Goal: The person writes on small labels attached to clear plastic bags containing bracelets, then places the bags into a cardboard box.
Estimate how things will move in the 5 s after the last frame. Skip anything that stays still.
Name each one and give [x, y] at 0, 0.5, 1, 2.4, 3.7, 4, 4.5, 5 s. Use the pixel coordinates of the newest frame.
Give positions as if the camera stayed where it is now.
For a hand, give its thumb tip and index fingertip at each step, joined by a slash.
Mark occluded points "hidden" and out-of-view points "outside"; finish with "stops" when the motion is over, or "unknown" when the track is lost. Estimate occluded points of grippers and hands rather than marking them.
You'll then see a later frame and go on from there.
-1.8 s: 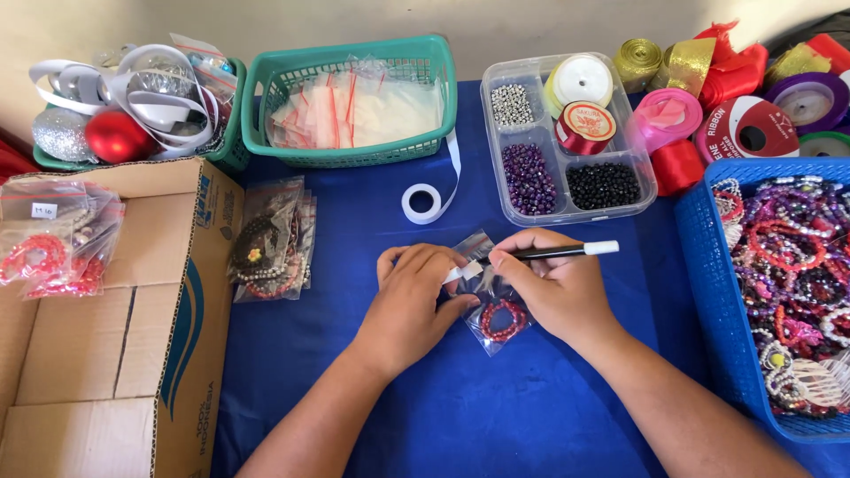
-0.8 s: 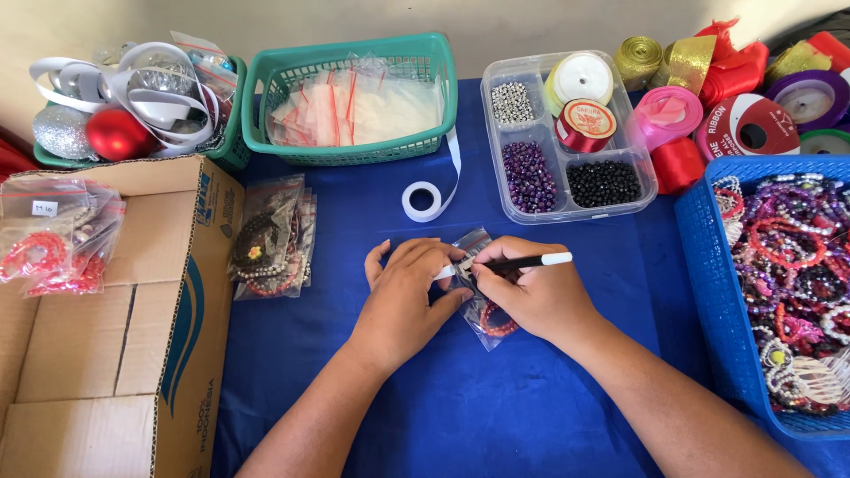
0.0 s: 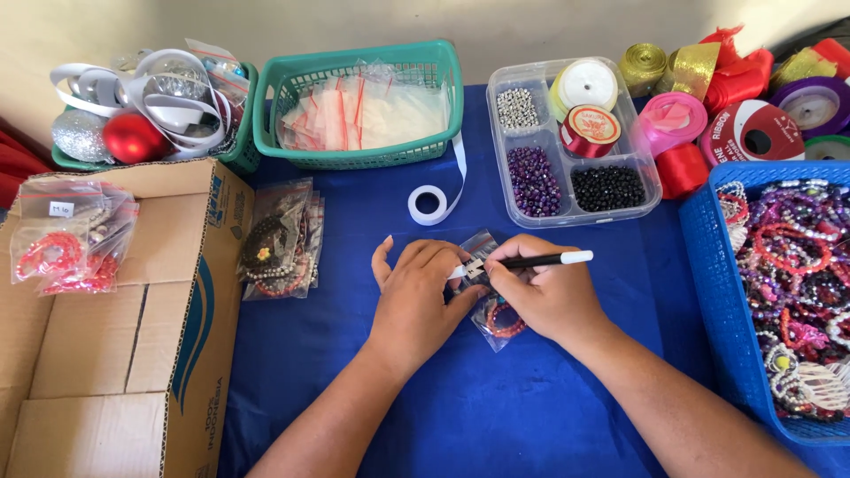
black marker with white end: [538, 262] [533, 262] [532, 261] [544, 256] [514, 249] stops
white marker cap: [457, 274] [456, 275] [457, 274] [473, 240] [476, 214] stops
clear bag with red bracelet: [493, 297] [494, 296] [493, 297] [496, 292] [467, 299] [467, 299] [464, 266] [382, 268]
left hand: [480, 294]/[469, 268] [480, 294]/[469, 265] [482, 294]/[469, 269] [475, 284]/[448, 241] [451, 290]/[423, 288] [462, 303]/[430, 280] [448, 272]/[444, 271] [358, 292]/[341, 245]
right hand: [491, 266]/[492, 269] [491, 267]/[490, 268] [491, 267]/[490, 268] [507, 259]/[515, 246] [484, 303]/[498, 275] [484, 297]/[495, 280] [492, 272]/[497, 260] [422, 271]/[416, 237]

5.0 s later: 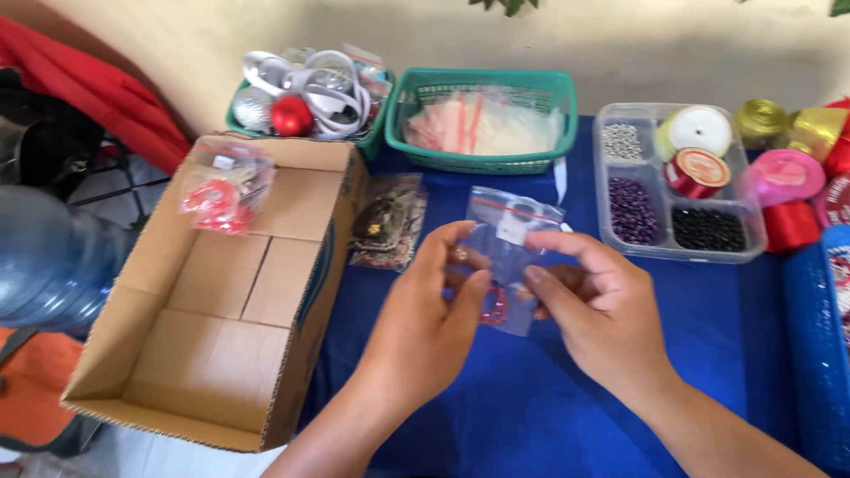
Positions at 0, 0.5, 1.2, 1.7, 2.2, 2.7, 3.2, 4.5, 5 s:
clear bag with red bracelet: [505, 263] [263, 194] [280, 187] [296, 195] [294, 211] stops
clear bag with black flower bracelet: [382, 218] [382, 218] [382, 218] [378, 213] [432, 220] [507, 294] [555, 322] stops
left hand: [485, 278]/[474, 235] [240, 205]/[217, 168] [327, 212]/[289, 184] [315, 207]/[280, 173] [444, 254]/[412, 203] [506, 293]/[471, 228] [555, 270]/[504, 181] [509, 244]/[512, 223] [503, 239]/[513, 222]
right hand: [534, 273]/[532, 242] [291, 192]/[284, 165] [360, 181]/[358, 152] [386, 259]/[377, 220] [441, 238]/[435, 227] [574, 276]/[582, 264] [574, 282]/[573, 259] [548, 254]/[541, 241] [548, 253]/[541, 243]

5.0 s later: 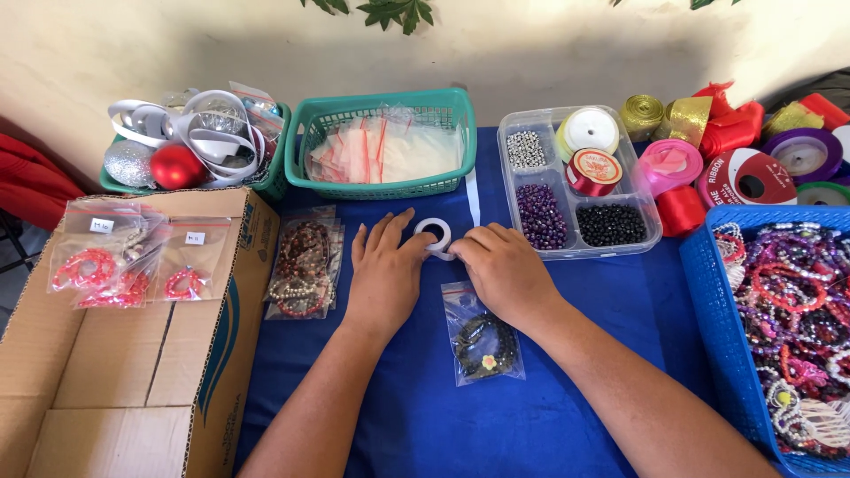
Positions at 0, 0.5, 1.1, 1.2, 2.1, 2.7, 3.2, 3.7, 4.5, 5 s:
left hand: [422, 255]/[431, 237] [424, 256]/[434, 240] [438, 264]/[431, 227] [433, 258]/[435, 240] [430, 258]/[435, 246] [435, 261]/[433, 245] [436, 263]/[433, 249] [436, 263]/[433, 248] [471, 307]/[459, 298] [468, 318]/[451, 301]
right hand: [466, 263]/[458, 256] [465, 261]/[460, 254] [461, 260]/[462, 256] [461, 258]/[461, 254] [454, 260]/[462, 257] [457, 264]/[462, 252] [456, 261]/[465, 258] [458, 263]/[465, 257] [489, 296]/[497, 295] [481, 301]/[485, 296]

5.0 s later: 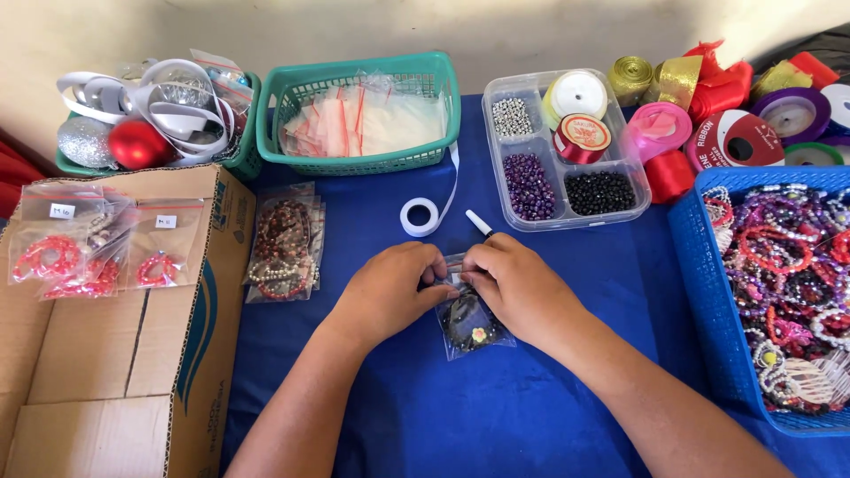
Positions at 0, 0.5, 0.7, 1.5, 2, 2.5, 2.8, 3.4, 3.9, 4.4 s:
black marker with white end: [494, 236] [494, 236] [509, 254] [524, 241] [559, 221] [516, 258] [507, 263] [503, 263] [507, 259] [513, 258]
white marker cap: [477, 222] [477, 222] [477, 223] [446, 259] [411, 250] [420, 265] hidden hidden hidden hidden
left hand: [452, 296]/[435, 280] [449, 298]/[468, 281] [453, 303]/[462, 285] [465, 267]/[457, 247] [421, 251]/[410, 253] [441, 274]/[442, 259] [457, 296]/[440, 268] [457, 291]/[439, 266] [456, 292]/[438, 267] [464, 286]/[448, 262]
right hand: [465, 279]/[470, 273] [499, 250]/[522, 248] [512, 271]/[533, 261] [486, 251]/[476, 246] [535, 209]/[513, 205] [468, 271]/[466, 269] [463, 277]/[460, 272] [462, 275]/[458, 271] [465, 273]/[465, 271] [471, 268]/[468, 268]

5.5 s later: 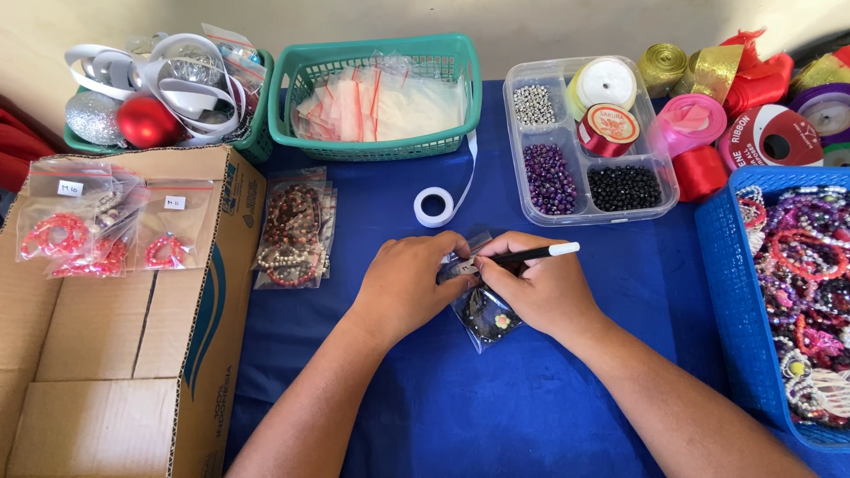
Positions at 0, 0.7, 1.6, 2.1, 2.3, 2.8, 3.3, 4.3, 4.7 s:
black marker with white end: [526, 255] [528, 254] [560, 235] [562, 236] [552, 238] [547, 224] [498, 226] stops
white marker cap: hidden hidden [450, 235] [459, 243] [464, 247] [469, 232] [469, 182] stops
clear bag with black flower bracelet: [485, 295] [484, 295] [488, 296] [488, 296] [488, 296] [488, 296] [483, 295] [436, 240] [238, 234]
small white label sticker: [467, 267] [467, 267] [467, 267] [467, 267] [467, 267] [466, 268] [465, 269] [428, 222] [210, 210]
left hand: [472, 280]/[463, 258] [473, 281]/[462, 257] [453, 243]/[451, 230] [470, 250]/[460, 231] [474, 255]/[467, 235] [480, 262]/[474, 208] [454, 276]/[430, 249] [418, 225]/[415, 221] [190, 250]/[121, 188]
right hand: [482, 264]/[477, 260] [483, 264]/[480, 264] [504, 242]/[509, 240] [524, 226]/[512, 230] [513, 233]/[504, 236] [535, 221]/[529, 221] [487, 273]/[500, 236] [453, 258]/[465, 200] [281, 237]/[295, 186]

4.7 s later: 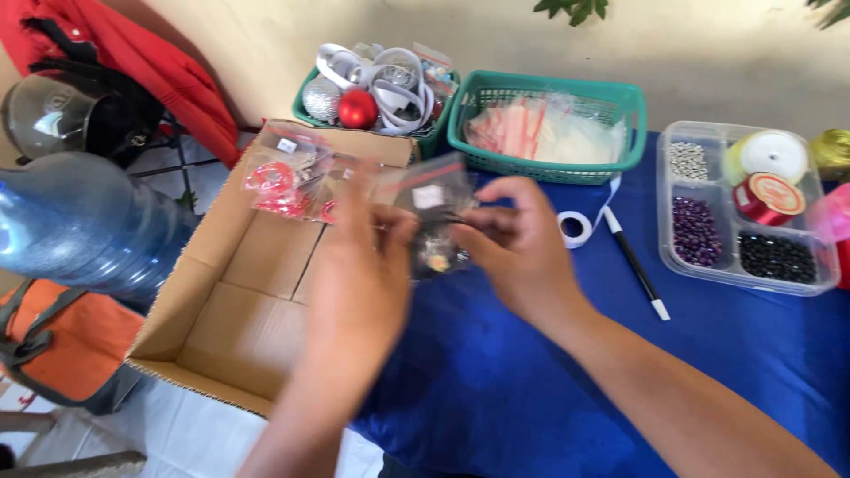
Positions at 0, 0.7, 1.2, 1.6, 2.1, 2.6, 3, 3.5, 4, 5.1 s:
clear bag with black flower bracelet: [433, 222] [329, 190] [334, 201] stops
roll of white labels: [572, 228] [572, 228] [572, 228] [572, 228] [572, 228] [572, 228] [572, 228] [566, 245] [554, 243] [561, 247]
small white label sticker: [428, 197] [332, 169] [340, 177] [345, 183] stops
clear bag with brown bead bracelets: [439, 218] [439, 218] [439, 209] [439, 213] [472, 221] [540, 301] [600, 329] stops
left hand: [406, 225]/[373, 165] [301, 165]/[286, 114] [393, 220]/[386, 181] [473, 294]/[453, 256] [449, 270]/[434, 233] [494, 273]/[490, 236] [572, 303]/[563, 299] [550, 262]/[566, 242] [567, 266]/[563, 249] [572, 270]/[571, 254]
right hand: [460, 233]/[480, 193] [354, 182]/[346, 177] [429, 242]/[430, 214] [446, 255]/[440, 216] [488, 253]/[471, 224] [586, 341]/[562, 319] [630, 348]/[625, 328] [610, 270]/[590, 235] [594, 272]/[598, 264] [599, 266]/[598, 265]

